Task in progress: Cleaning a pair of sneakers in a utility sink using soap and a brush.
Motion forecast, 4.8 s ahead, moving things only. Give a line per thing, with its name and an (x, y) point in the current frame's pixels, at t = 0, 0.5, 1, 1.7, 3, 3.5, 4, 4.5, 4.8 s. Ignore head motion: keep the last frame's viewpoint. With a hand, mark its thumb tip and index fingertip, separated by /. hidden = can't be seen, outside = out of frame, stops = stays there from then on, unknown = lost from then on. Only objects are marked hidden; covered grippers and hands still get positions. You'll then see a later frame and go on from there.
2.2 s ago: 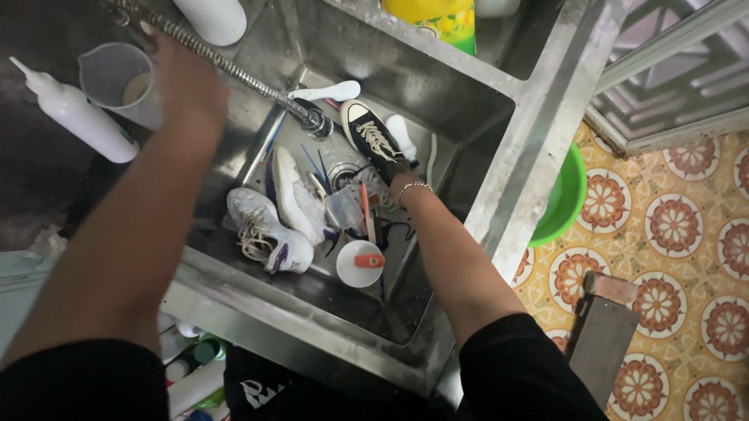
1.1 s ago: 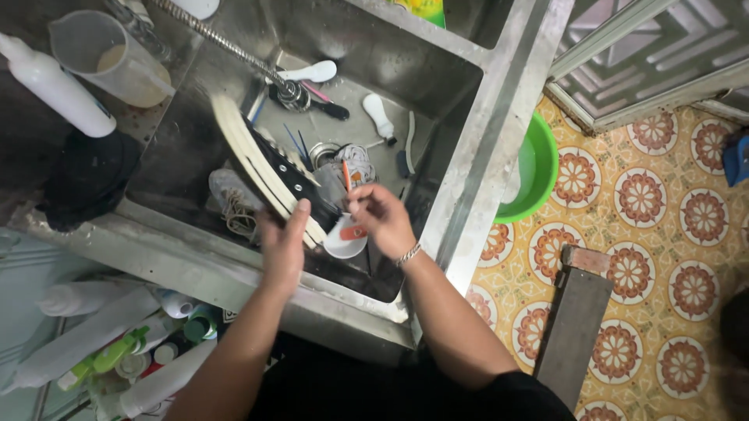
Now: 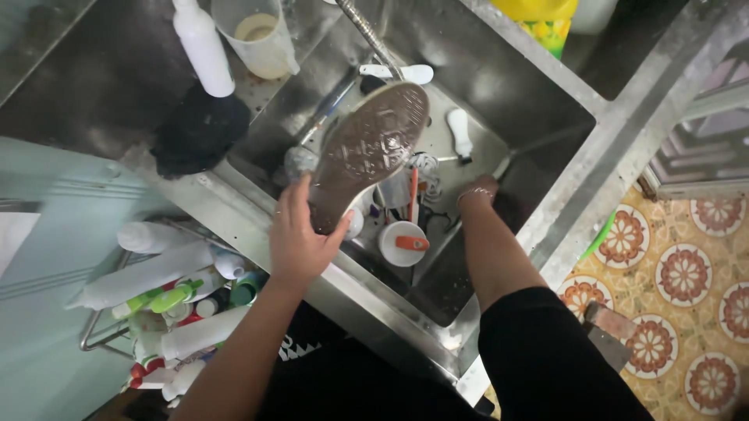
black canvas sneaker with brown sole: (365, 150) (366, 148) (387, 171) (465, 314) (442, 350) (449, 350) (442, 348) (439, 349) (437, 341)
white scrub brush with blue bristles: (500, 170) hidden hidden (548, 303) (507, 321) (530, 312) (509, 344) (457, 336) (446, 346)
left hand: (348, 214)/(303, 173) (351, 213)/(309, 169) (361, 227)/(328, 184) (415, 338)/(422, 307) (407, 387)/(410, 355) (409, 385)/(413, 355) (408, 383)/(411, 353) (413, 381)/(413, 343) (417, 373)/(394, 335)
right hand: (466, 191)/(471, 184) (468, 201)/(471, 200) (400, 250)/(398, 241) (529, 329)/(549, 301) (498, 329)/(492, 332) (503, 324)/(495, 323) (484, 349)/(486, 316) (460, 340)/(464, 317) (448, 343)/(453, 320)

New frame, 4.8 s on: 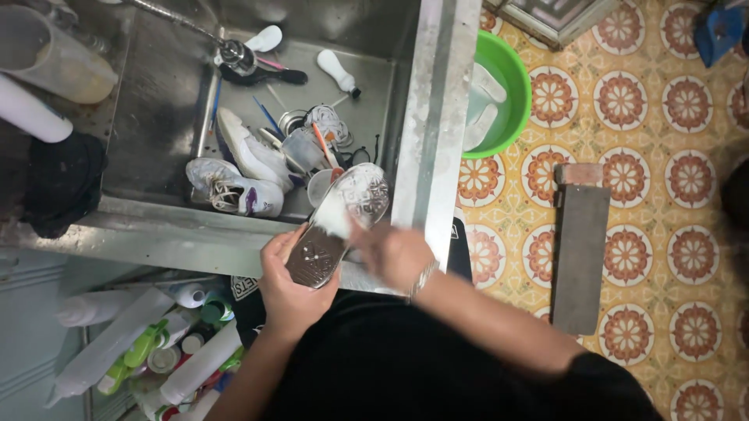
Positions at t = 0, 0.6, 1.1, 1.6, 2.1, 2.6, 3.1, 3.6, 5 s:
black canvas sneaker with brown sole: (337, 225) (334, 217) (331, 217) (330, 213) (332, 216) (329, 221) (327, 221) (329, 223) (298, 276)
white scrub brush with blue bristles: (335, 219) (327, 228) (352, 203) (322, 247) (309, 270) (319, 218) (341, 199) (350, 218) (313, 226)
left hand: (339, 261)/(289, 233) (342, 255)/(287, 226) (340, 254)/(290, 227) (341, 254)/(292, 221) (338, 256)/(289, 226) (338, 256)/(292, 224) (334, 256)/(294, 227) (334, 261)/(294, 240) (301, 335)/(252, 328)
right hand: (361, 227)/(357, 207) (353, 242)/(362, 238) (370, 236)/(358, 212) (345, 275)/(328, 249) (343, 264)/(326, 238) (345, 231)/(331, 212) (357, 233)/(350, 224) (362, 251)/(354, 230) (330, 249)/(323, 229)

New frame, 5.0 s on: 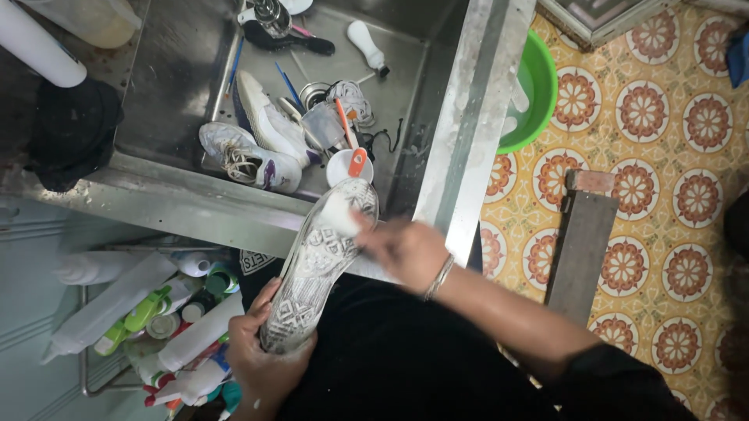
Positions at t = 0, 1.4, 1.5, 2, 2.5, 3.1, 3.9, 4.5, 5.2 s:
black canvas sneaker with brown sole: (316, 263) (317, 265) (319, 262) (321, 261) (320, 266) (322, 264) (319, 262) (265, 235) (260, 223)
white scrub brush with blue bristles: (341, 215) (331, 232) (353, 208) (321, 251) (337, 210) (344, 209) (370, 196) (350, 182) (378, 160)
left hand: (314, 324)/(266, 313) (312, 320)/(272, 310) (312, 318)/(271, 308) (312, 316)/(272, 298) (315, 321)/(278, 307) (312, 320)/(281, 317) (309, 319)/(275, 315) (273, 288)/(216, 247) (279, 165)/(254, 139)
right hand: (357, 241)/(349, 219) (367, 242)/(360, 224) (366, 247)/(355, 222) (357, 265)/(337, 241) (367, 226)/(364, 223) (372, 228)/(377, 225) (386, 221)/(379, 205) (370, 191)/(372, 185) (393, 175)/(388, 155)

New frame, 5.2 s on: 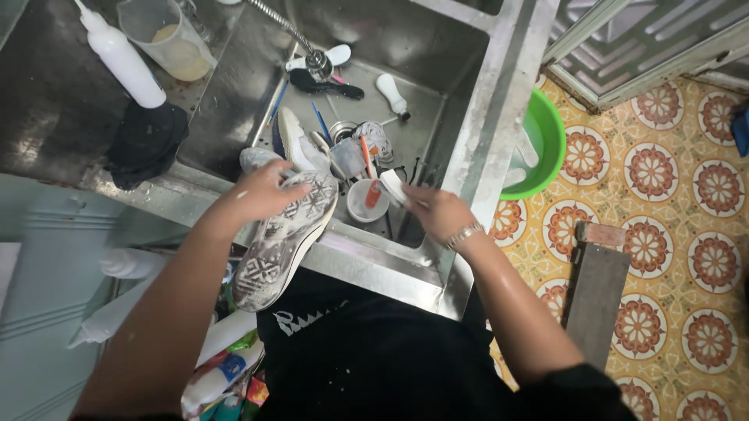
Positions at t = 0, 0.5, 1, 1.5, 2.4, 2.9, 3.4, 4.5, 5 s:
black canvas sneaker with brown sole: (284, 240) (288, 184) (341, 192) (341, 188) (336, 189) (329, 184) (322, 182) (306, 178) (308, 186)
white scrub brush with blue bristles: (396, 189) (427, 185) (388, 173) (344, 174) (344, 158) (337, 187) (334, 186) (331, 190) (349, 180)
left hand: (307, 189)/(286, 166) (306, 164)/(293, 100) (358, 161)/(343, 132) (312, 118)/(346, 126) (300, 119)/(339, 126) (288, 116)/(326, 124) (304, 114)/(316, 118) (280, 119)/(294, 118) (274, 123)/(286, 121)
right hand: (409, 203)/(405, 186) (427, 220)/(422, 192) (394, 207)/(398, 170) (382, 195)/(377, 169) (357, 203)/(356, 170) (355, 212)/(356, 181) (360, 203)/(359, 177) (352, 211)/(351, 185) (358, 205)/(359, 183)

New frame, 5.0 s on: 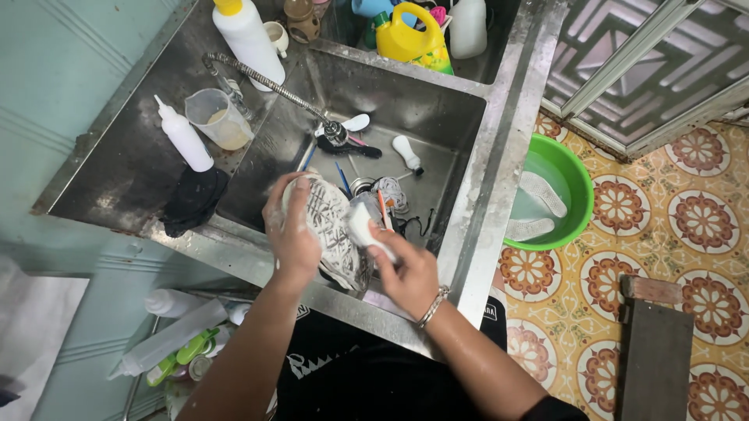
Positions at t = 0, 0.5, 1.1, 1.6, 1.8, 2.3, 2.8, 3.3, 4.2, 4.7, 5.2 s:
black canvas sneaker with brown sole: (328, 232) (321, 231) (314, 229) (313, 230) (320, 237) (314, 240) (299, 269) (287, 299) (301, 328) (307, 336) (310, 333)
white scrub brush with blue bristles: (365, 227) (362, 250) (361, 255) (353, 251) (364, 250) (355, 243) (373, 266) (363, 275) (359, 291) (380, 266) (362, 275)
left hand: (301, 181)/(312, 179) (289, 187)/(302, 185) (276, 189)/(292, 183) (298, 195)/(290, 185) (312, 209)/(297, 192) (306, 215)/(288, 198) (278, 254)/(245, 240) (254, 296)/(224, 288) (283, 365)/(282, 345) (284, 375)/(276, 348) (293, 366)/(283, 347)
right hand: (373, 249)/(375, 230) (368, 273)/(365, 252) (367, 279)/(364, 257) (365, 269)/(364, 249) (371, 263)/(371, 243) (365, 266)/(365, 245) (378, 280)/(376, 263) (381, 290)/(380, 274) (381, 303)/(380, 283) (391, 283)/(387, 267) (374, 301)/(368, 280)

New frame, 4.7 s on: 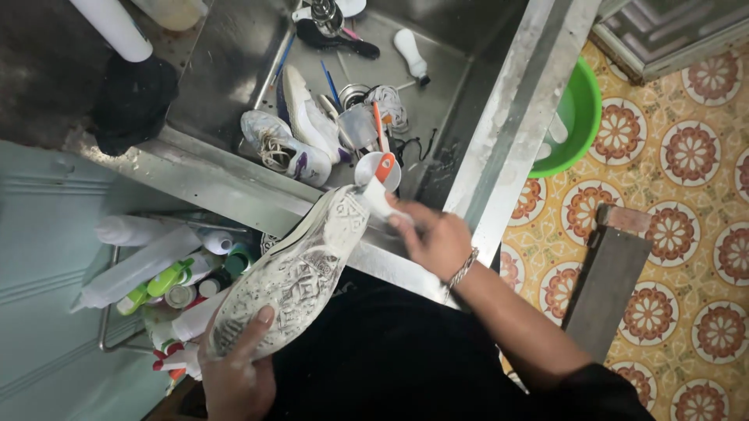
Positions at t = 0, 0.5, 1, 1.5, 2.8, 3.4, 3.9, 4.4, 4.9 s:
black canvas sneaker with brown sole: (295, 276) (299, 274) (310, 274) (333, 271) (334, 265) (340, 259) (341, 258) (349, 261) (340, 259)
white scrub brush with blue bristles: (380, 201) (360, 211) (343, 240) (405, 198) (380, 255) (360, 260) (403, 206) (411, 201) (412, 210)
left hand: (271, 316)/(260, 289) (281, 311)/(268, 287) (299, 319)/(270, 281) (317, 331)/(306, 282) (313, 322)/(309, 274) (322, 315)/(314, 271) (322, 315)/(316, 270) (320, 334)/(327, 280) (307, 320)/(314, 271)
right hand: (392, 221)/(388, 202) (372, 242)/(366, 217) (384, 245)/(381, 223) (421, 219)/(416, 201) (420, 246)/(414, 245) (395, 257)/(397, 255) (413, 242)/(404, 220) (428, 225)/(416, 202) (424, 242)/(430, 217)

